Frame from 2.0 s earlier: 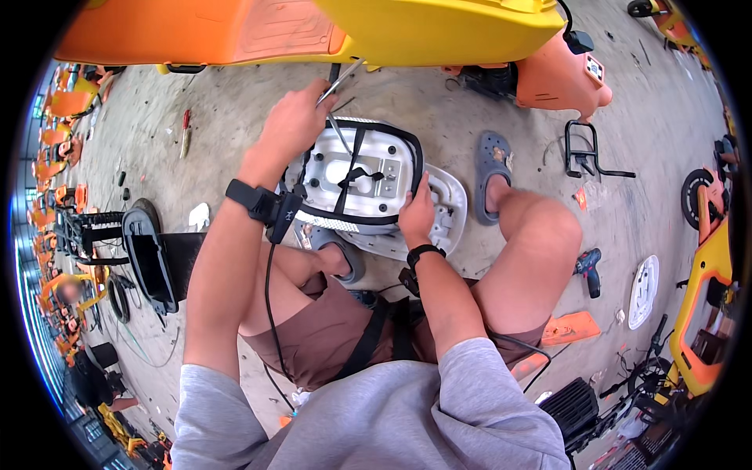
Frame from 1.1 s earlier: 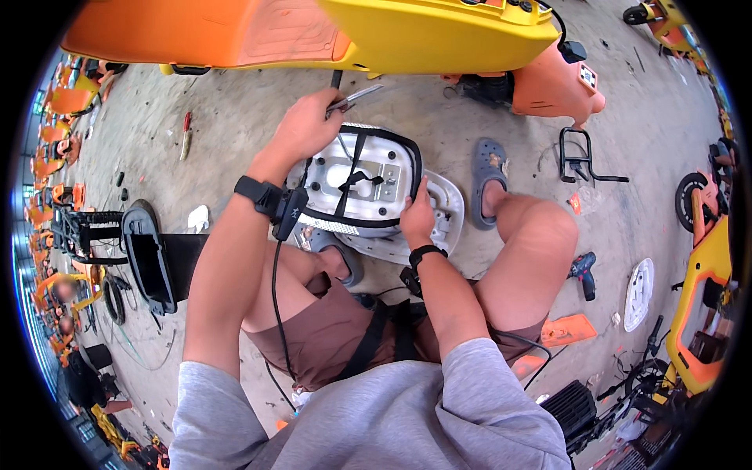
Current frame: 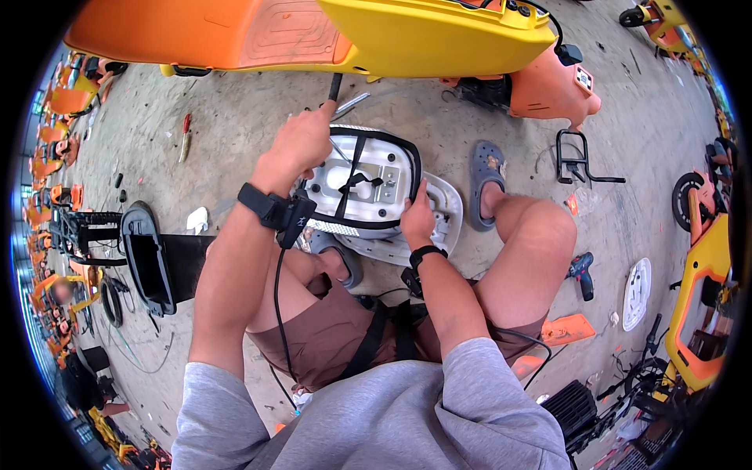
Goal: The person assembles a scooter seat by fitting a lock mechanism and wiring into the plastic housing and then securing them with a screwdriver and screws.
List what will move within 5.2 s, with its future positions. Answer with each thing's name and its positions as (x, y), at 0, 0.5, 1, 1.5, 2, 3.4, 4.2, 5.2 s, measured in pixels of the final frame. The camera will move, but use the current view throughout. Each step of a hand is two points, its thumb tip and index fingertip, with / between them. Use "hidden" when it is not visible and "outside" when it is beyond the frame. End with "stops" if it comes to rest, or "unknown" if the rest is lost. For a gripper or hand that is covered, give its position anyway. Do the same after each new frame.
metal T-handle socket wrench: (337, 114) (331, 119) (333, 132) (336, 145) (335, 98) (348, 124) (322, 117) (295, 105)
scooter seat with white base and black-edged mesh cover: (358, 180) (357, 181) (357, 180) (358, 181) (358, 181) (357, 182) (348, 180) (330, 169)
left hand: (322, 133)/(327, 123) (320, 137)/(322, 134) (320, 134)/(338, 127) (329, 122)/(338, 117) (336, 138)/(365, 129) (347, 141)/(347, 125) (313, 123)/(313, 113) (286, 108)/(286, 96)
right hand: (408, 201)/(428, 179) (407, 201)/(427, 178) (407, 201)/(427, 179) (407, 200)/(427, 178) (408, 200)/(428, 179) (420, 196)/(424, 194) (417, 238)/(418, 236) (404, 165)/(403, 171)

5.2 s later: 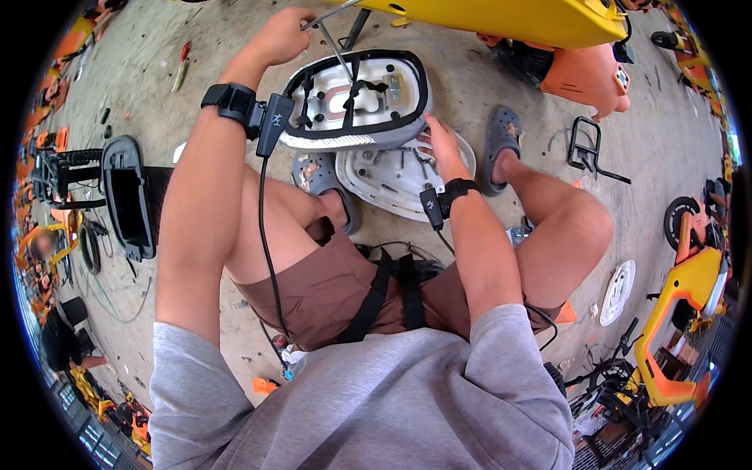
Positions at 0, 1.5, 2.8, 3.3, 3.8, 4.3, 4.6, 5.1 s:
metal T-handle socket wrench: (323, 28) (340, 39) (375, 72) (370, 64) (403, 53) (382, 64) (385, 75) (412, 73)
scooter seat with white base and black-edged mesh cover: (356, 100) (369, 83) (367, 101) (362, 89) (396, 108) (396, 119) stops
left hand: (313, 29)/(314, 18) (341, 53)/(332, 36) (353, 77)/(360, 71) (340, 68)/(364, 60) (372, 53)/(386, 48) (360, 75)/(381, 71) (365, 83)/(383, 79) (390, 77)/(399, 68)
right hand: (426, 113)/(421, 120) (387, 162)/(396, 164) (353, 128)/(354, 139) (376, 101)/(368, 113) (422, 134)/(412, 147) (406, 148)/(413, 148) (394, 206)/(414, 201) (455, 458)/(436, 467)

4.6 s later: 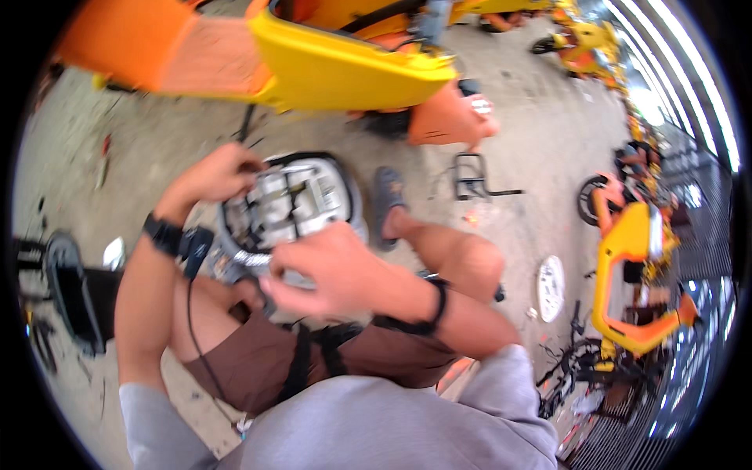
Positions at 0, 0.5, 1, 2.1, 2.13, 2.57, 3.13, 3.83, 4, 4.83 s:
metal T-handle socket wrench: (263, 173) (284, 166) (262, 181) (282, 162) (282, 161) (279, 167) (285, 168) (284, 166) (280, 167) (278, 161)
left hand: (248, 182)/(263, 176) (267, 173)/(275, 163) (264, 173)/(265, 162) (258, 176)/(260, 168) (257, 177)/(260, 169) (253, 179)/(258, 168) (253, 181)/(260, 175) (253, 181)/(257, 174) (251, 181)/(255, 174) (253, 174)/(254, 168)
right hand: (275, 279)/(289, 272) (347, 444)/(333, 452) (345, 441)/(377, 431) (297, 226)/(292, 222) (297, 226)/(293, 221) (295, 221)/(301, 219) (299, 221)/(298, 213) (302, 219)/(307, 214) stops

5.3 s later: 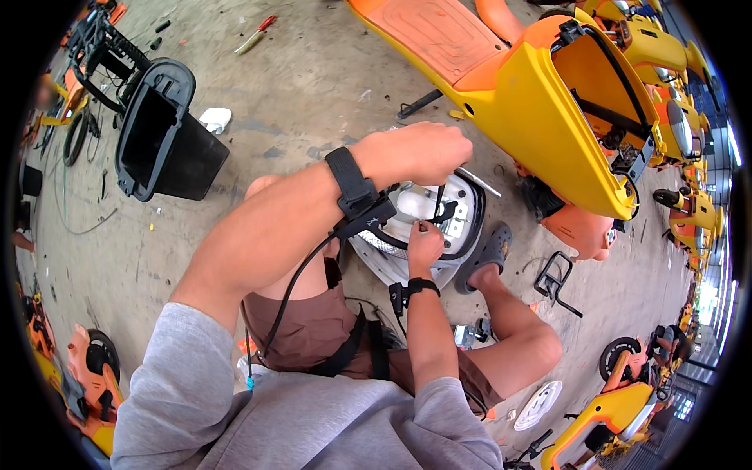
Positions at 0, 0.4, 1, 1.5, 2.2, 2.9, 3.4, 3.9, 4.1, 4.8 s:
metal T-handle socket wrench: (472, 177) (470, 176) (474, 184) (470, 179) (468, 179) (464, 178) (464, 182) (463, 197) (465, 199) (468, 210)
left hand: (441, 171)/(442, 164) (440, 171)/(443, 163) (448, 178)/(452, 172) (443, 175)/(444, 169) (439, 173)/(442, 169) (432, 169)/(437, 168) (440, 176)/(444, 172) (453, 198)/(455, 190) (455, 201)/(458, 195) (456, 212)/(460, 206)

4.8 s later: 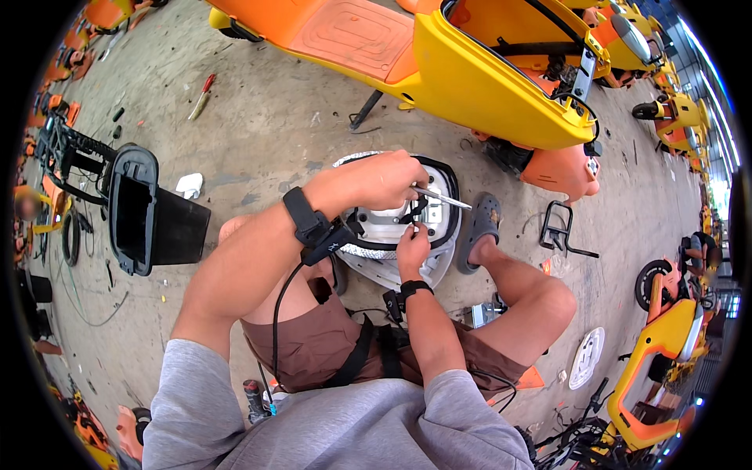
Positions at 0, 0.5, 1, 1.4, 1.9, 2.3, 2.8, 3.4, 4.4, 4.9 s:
metal T-handle socket wrench: (425, 192) (426, 193) (428, 196) (430, 196) (406, 197) (417, 181) (438, 209) (438, 193) (415, 188) (437, 177)
left hand: (413, 198)/(417, 190) (412, 197)/(418, 190) (414, 201)/(420, 194) (419, 182)/(428, 179) (411, 180)/(414, 177) (412, 167)/(425, 161) (435, 200)/(435, 200) (425, 187)/(438, 177) (424, 176)/(428, 166) (430, 176)/(428, 169)
right hand: (411, 225)/(416, 223) (411, 225)/(414, 223) (400, 223)/(404, 224) (485, 168)/(477, 167) (449, 168)/(434, 149) (451, 175)/(452, 172) (446, 220)/(450, 220) (463, 194)/(461, 191) (448, 167)/(448, 151) (450, 178)/(451, 168)

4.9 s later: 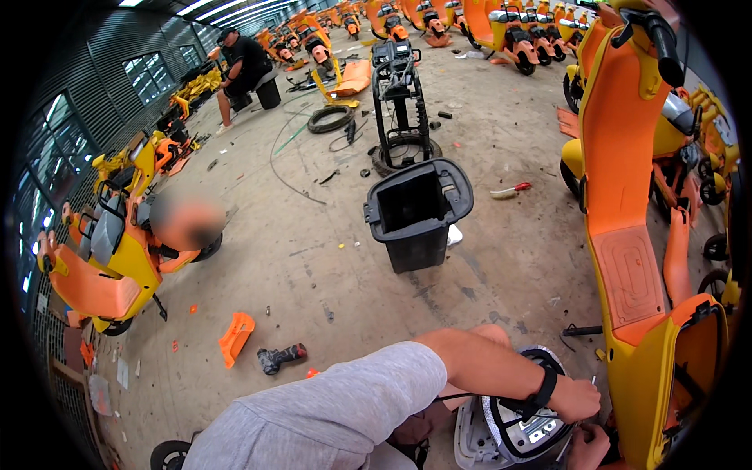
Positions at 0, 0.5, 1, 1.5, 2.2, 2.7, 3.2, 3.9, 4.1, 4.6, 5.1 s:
metal T-handle socket wrench: (576, 421) (572, 429) (586, 422) (557, 431) (547, 431) (553, 444) (551, 446) (572, 430) (572, 432) (563, 424) (554, 434)
left hand: (572, 416)/(576, 410) (570, 423)/(572, 414) (555, 437)/(556, 430) (562, 428)/(564, 425) (567, 421)/(578, 415) (547, 445)/(595, 404) (540, 449)/(598, 414) (550, 429)/(555, 427) (550, 430)/(553, 426) (559, 419)/(568, 414) (553, 428)/(597, 396)
right hand: (581, 429)/(587, 423) (572, 439)/(570, 436) (587, 443)/(599, 423) (566, 441)/(569, 440) (561, 438)/(593, 416) (566, 436)/(589, 417) (565, 434)/(571, 437) (564, 440)/(582, 434) (563, 440)/(579, 432) (564, 434)/(577, 429) (562, 439)/(608, 412)

